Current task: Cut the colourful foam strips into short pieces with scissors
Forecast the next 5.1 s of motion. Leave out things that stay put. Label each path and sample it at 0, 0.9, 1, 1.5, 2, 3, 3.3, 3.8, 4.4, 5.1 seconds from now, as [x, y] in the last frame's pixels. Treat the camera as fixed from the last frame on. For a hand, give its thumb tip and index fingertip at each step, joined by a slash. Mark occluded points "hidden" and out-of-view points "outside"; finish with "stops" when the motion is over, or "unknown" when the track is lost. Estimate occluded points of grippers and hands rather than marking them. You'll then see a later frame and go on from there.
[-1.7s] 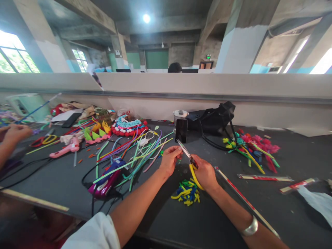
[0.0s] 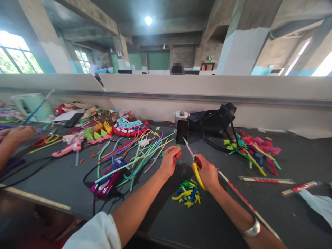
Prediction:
yellow-handled scissors: [195, 160] [201, 159] [201, 160] [199, 160] [191, 161] stops
short green strip piece: hidden hidden hidden [184, 149] [177, 144] stops
left hand: [180, 149]/[180, 152] [192, 162]/[192, 166] [191, 162]/[191, 166] [185, 153]/[185, 153] [179, 147]/[179, 149] stops

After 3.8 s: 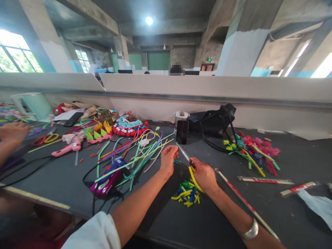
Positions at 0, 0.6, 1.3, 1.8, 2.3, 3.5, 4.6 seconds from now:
yellow-handled scissors: [190, 163] [191, 162] [190, 163] [189, 163] [190, 163] [201, 159] [190, 161]
left hand: [179, 147]/[178, 150] [178, 147]/[178, 150] [178, 147]/[178, 151] [178, 147]/[178, 151] [179, 147]/[178, 150] [191, 164]/[192, 167] [177, 148]/[176, 150]
right hand: [193, 167]/[190, 164] [193, 167]/[191, 161] [192, 168]/[190, 164] [191, 168]/[190, 163] [192, 168]/[190, 165] [196, 160]/[195, 154] [192, 166]/[190, 160]

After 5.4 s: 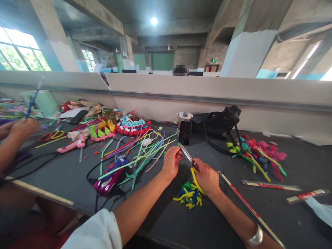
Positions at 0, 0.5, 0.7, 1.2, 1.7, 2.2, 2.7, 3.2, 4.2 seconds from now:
yellow-handled scissors: [192, 163] [193, 164] [196, 160] [205, 160] [204, 161] [193, 162] [193, 163] [192, 164] [201, 158]
left hand: [179, 148]/[179, 151] [181, 149]/[181, 151] [184, 152]/[184, 154] [194, 164]/[193, 167] [194, 164]/[193, 166] [180, 149]/[180, 151] [180, 149]/[180, 151] [181, 149]/[180, 151] [191, 176]/[196, 177]
right hand: [194, 168]/[193, 162] [195, 169]/[192, 165] [195, 164]/[195, 161] [199, 160]/[200, 155] [197, 161]/[198, 155] [195, 166]/[194, 160] [195, 167]/[193, 162] [195, 168]/[192, 165] [201, 162]/[201, 157]

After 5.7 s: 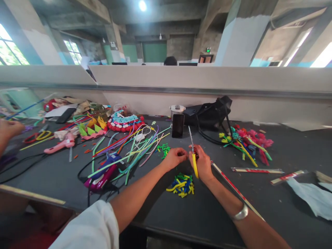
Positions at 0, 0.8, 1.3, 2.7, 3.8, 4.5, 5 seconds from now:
yellow-handled scissors: [193, 153] [186, 155] [185, 156] [185, 156] [193, 154] [195, 153] [186, 154]
left hand: [190, 157]/[188, 158] [174, 141]/[174, 143] [174, 141]/[174, 143] [173, 142]/[173, 144] [184, 157]/[185, 160] [185, 157]/[185, 158] [175, 142]/[175, 144]
right hand: [191, 153]/[191, 147] [187, 159]/[186, 154] [188, 160]/[186, 155] [187, 161]/[185, 158] [189, 155]/[188, 149] [190, 153]/[191, 148] [186, 158]/[186, 152]

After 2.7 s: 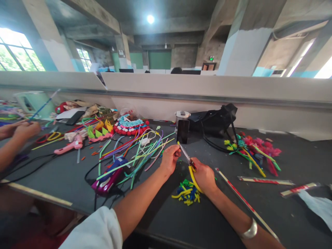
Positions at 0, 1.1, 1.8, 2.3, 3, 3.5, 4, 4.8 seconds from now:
yellow-handled scissors: [190, 162] [199, 160] [201, 159] [191, 160] [191, 162] [194, 160] [202, 158] [204, 157]
left hand: [179, 147]/[179, 149] [190, 162]/[190, 165] [191, 162]/[191, 164] [181, 147]/[181, 149] [180, 147]/[180, 149] [181, 148]/[182, 150] [192, 166]/[192, 169] [193, 167]/[193, 168]
right hand: [192, 167]/[190, 163] [195, 161]/[194, 154] [196, 159]/[196, 154] [192, 164]/[192, 158] [193, 166]/[190, 161] [194, 163]/[193, 160] [196, 159]/[197, 154] [196, 158]/[199, 155]

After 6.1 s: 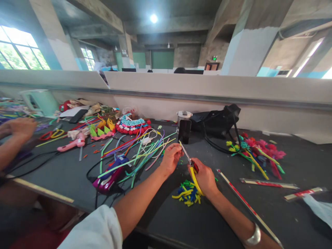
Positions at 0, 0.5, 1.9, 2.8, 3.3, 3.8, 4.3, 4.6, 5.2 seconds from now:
yellow-handled scissors: [191, 163] [191, 163] [207, 159] [195, 161] [192, 162] stops
left hand: [182, 148]/[181, 148] [182, 148]/[180, 150] [193, 163]/[193, 166] [179, 145]/[177, 149] [180, 146]/[179, 148] stops
right hand: [190, 166]/[189, 162] [191, 166]/[190, 164] [198, 160]/[200, 154] [196, 165]/[194, 159] [194, 168]/[192, 161] stops

